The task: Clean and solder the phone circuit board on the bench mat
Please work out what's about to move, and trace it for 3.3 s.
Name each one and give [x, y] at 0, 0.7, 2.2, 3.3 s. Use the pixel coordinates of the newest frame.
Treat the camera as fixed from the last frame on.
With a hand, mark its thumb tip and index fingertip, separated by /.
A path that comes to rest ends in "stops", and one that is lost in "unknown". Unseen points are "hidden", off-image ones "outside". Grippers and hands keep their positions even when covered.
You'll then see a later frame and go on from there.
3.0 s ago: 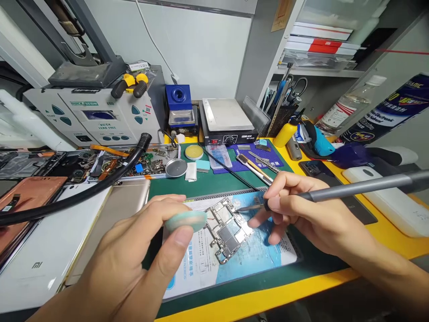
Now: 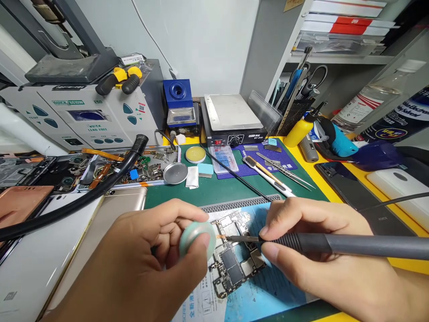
grey soldering iron: [335, 243] [335, 241] [333, 234] [333, 243]
right hand: [255, 242]/[269, 252] [233, 239]/[252, 229] [258, 232]/[271, 241] [259, 241]/[270, 252]

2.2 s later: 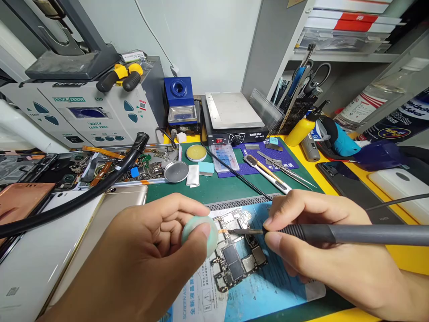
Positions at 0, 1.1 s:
grey soldering iron: [335, 233] [335, 242]
right hand: [259, 231]/[273, 240] [260, 240]/[271, 250]

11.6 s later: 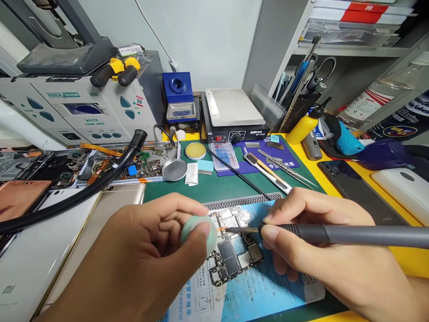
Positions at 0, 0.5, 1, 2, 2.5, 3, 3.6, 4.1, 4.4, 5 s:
grey soldering iron: [333, 234] [334, 234] [340, 204] [340, 224] [359, 209] [407, 209] outside [408, 193] [407, 190] [392, 187]
green desoldering wick spool: hidden [198, 235] [193, 222] [189, 225] [181, 211] [265, 182] [307, 173] [293, 173] [296, 171] [287, 172]
phone circuit board: [231, 247] [231, 247] [231, 247] [231, 247] [231, 247] [231, 247] [231, 247] [228, 246] [193, 192] [188, 282]
right hand: [263, 224]/[278, 243] [256, 229]/[275, 237] [269, 194]/[279, 200] [253, 209]/[264, 208] [271, 178]/[268, 173] [298, 204]/[275, 160] [340, 186]/[312, 140] [319, 180]/[301, 143] [322, 179]/[301, 140] [305, 173]/[296, 144]

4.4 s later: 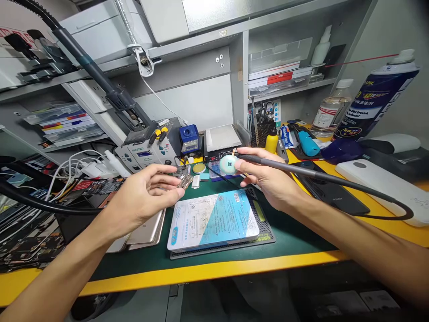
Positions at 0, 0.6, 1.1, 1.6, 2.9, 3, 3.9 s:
phone circuit board: [184, 177] [186, 223] [182, 221] [182, 222] [186, 226] stops
left hand: [189, 189]/[177, 174] [190, 226]/[181, 207] [184, 224]/[178, 210] [184, 224]/[180, 204] [212, 199]/[209, 196] [211, 197]/[208, 194] [211, 190]/[208, 188]

